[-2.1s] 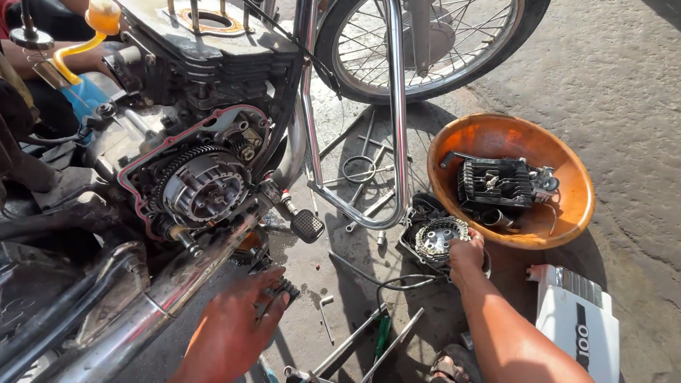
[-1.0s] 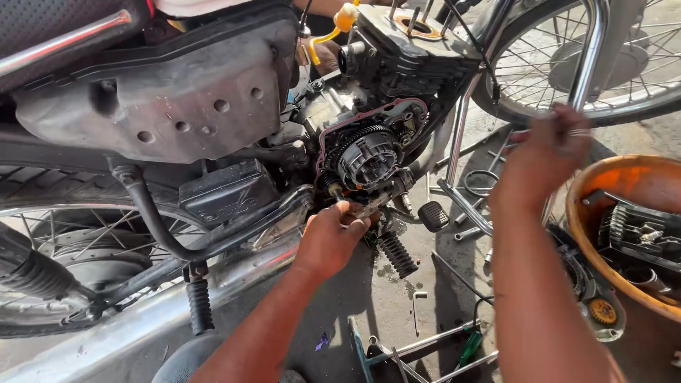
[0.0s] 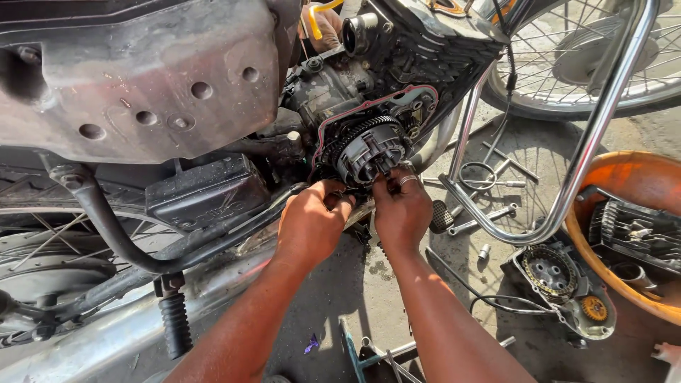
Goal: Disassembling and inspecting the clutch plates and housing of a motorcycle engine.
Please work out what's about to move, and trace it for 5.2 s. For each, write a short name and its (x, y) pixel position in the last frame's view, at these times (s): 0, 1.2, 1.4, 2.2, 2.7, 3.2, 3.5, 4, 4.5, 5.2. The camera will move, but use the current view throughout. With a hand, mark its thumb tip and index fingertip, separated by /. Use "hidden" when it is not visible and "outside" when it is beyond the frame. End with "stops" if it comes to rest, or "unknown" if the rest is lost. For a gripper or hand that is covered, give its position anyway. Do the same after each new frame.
left hand: (351, 199)/(343, 192) (383, 215)/(368, 204) (384, 215)/(371, 204) (361, 226)/(347, 214) (335, 201)/(324, 196) (333, 199)/(323, 193) (343, 201)/(331, 197) (423, 280)/(407, 229) (408, 269)/(409, 238) (405, 271)/(402, 257)
right hand: (380, 178)/(389, 174) (558, 281)/(555, 288) (569, 271)/(565, 281) (456, 228)/(458, 224) (350, 176)/(386, 152) (363, 166)/(388, 164) (403, 200)/(409, 200) (477, 244)/(482, 243) (464, 202)/(465, 190) (471, 210)/(468, 201)

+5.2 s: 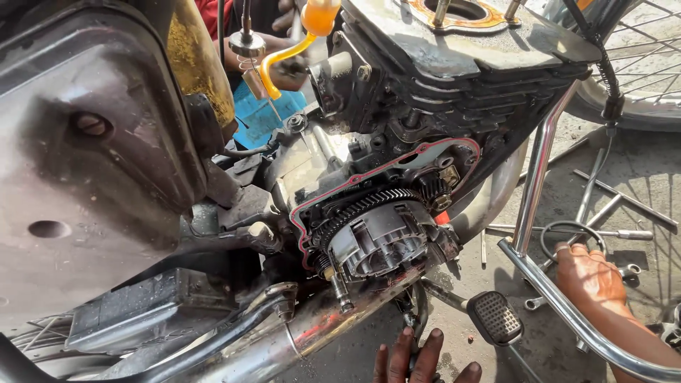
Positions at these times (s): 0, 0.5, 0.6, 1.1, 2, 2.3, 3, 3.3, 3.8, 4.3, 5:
ring-shaped clutch holder tool with rod handle: (581, 216) (610, 314) (622, 352) outside outside outside (386, 364) (378, 361) (361, 369) (341, 368) (340, 357)
left hand: (471, 382)/(467, 360) outside/(485, 350) outside/(487, 353) outside outside/(327, 365) outside/(333, 373) (350, 368)/(348, 341) (325, 368)/(321, 351) (309, 360)/(284, 342) (317, 344)/(284, 355) (281, 358)/(286, 336)
right hand: (567, 266)/(563, 251) (609, 348)/(609, 339) outside/(622, 380) outside (466, 304)/(470, 262) (423, 320)/(454, 261) (424, 309)/(460, 251) (415, 304)/(454, 250) (388, 307)/(454, 259) (374, 308)/(453, 255) (371, 312)/(451, 251)

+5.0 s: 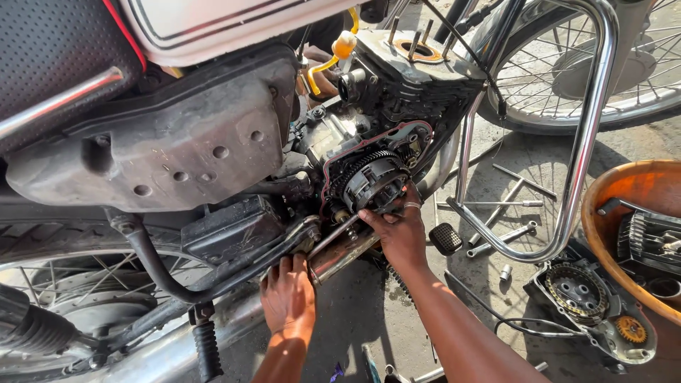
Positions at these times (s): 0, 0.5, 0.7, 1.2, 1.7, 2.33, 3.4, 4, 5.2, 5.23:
left hand: (296, 271)/(298, 257) (295, 269)/(281, 263) (306, 278)/(295, 265) (342, 238)/(338, 221) (336, 235)/(339, 215) (336, 232)/(341, 213) (341, 222)/(337, 217) (347, 219)/(329, 212) (333, 221)/(335, 209) (332, 222)/(334, 209)
right hand: (363, 213)/(408, 182) (361, 210)/(408, 180) (359, 212)/(411, 181) (362, 214)/(409, 174) (360, 209)/(412, 175) (364, 200)/(408, 180) (357, 211)/(405, 172) (378, 209)/(412, 195) (389, 219)/(408, 201) (388, 222)/(409, 203)

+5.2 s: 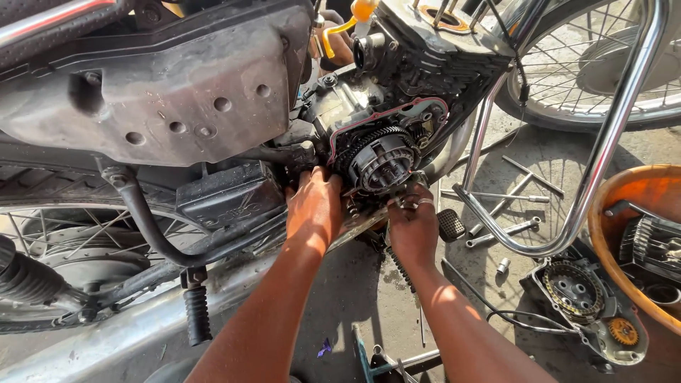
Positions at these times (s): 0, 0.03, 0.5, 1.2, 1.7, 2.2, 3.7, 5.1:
ring-shaped clutch holder tool with rod handle: (351, 191) (351, 191) (351, 196) (363, 202) (360, 206) (356, 211) (357, 196) (355, 196)
left hand: (336, 199)/(338, 187) (335, 199)/(338, 187) (329, 216)/(335, 197) (326, 221)/(326, 204) (242, 289)/(233, 273) (346, 222)/(338, 204) (358, 227)/(345, 192) (356, 233)/(336, 205)
right hand: (393, 202)/(414, 185) (392, 205)/(414, 187) (394, 238)/(411, 219) (399, 229)/(414, 217) (335, 249)/(349, 239) (394, 244)/(407, 235) (424, 140)/(423, 168) (426, 137)/(424, 162)

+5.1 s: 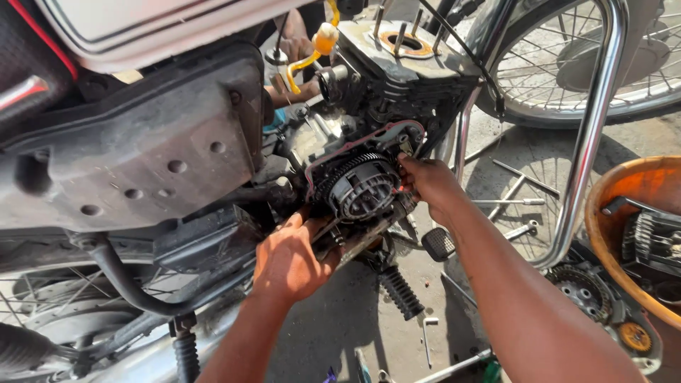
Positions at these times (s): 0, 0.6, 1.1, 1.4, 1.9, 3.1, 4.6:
left hand: (333, 264)/(312, 236) (342, 278)/(317, 244) (343, 296)/(314, 293) (338, 297)/(317, 289) (341, 281)/(332, 256) (337, 261)/(326, 239) (345, 270)/(342, 249)
right hand: (400, 160)/(401, 184) (422, 171)/(423, 175) (392, 208)/(405, 209) (358, 270)/(369, 256) (356, 263)/(363, 245) (387, 218)/(395, 213) (362, 243)/(387, 202)

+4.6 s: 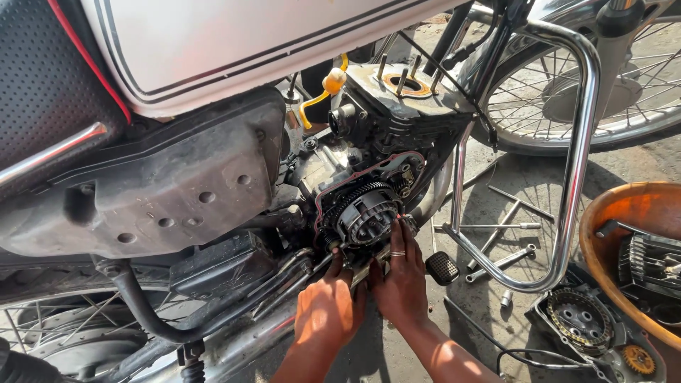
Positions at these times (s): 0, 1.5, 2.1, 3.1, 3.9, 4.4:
left hand: (361, 286)/(356, 265) (361, 280)/(350, 273) (362, 263)/(344, 256) (354, 229)/(329, 196) stops
right hand: (374, 259)/(399, 219) (376, 255)/(403, 222) (375, 252)/(398, 222) (376, 255)/(397, 227) (382, 255)/(395, 240) (393, 257)/(402, 245)

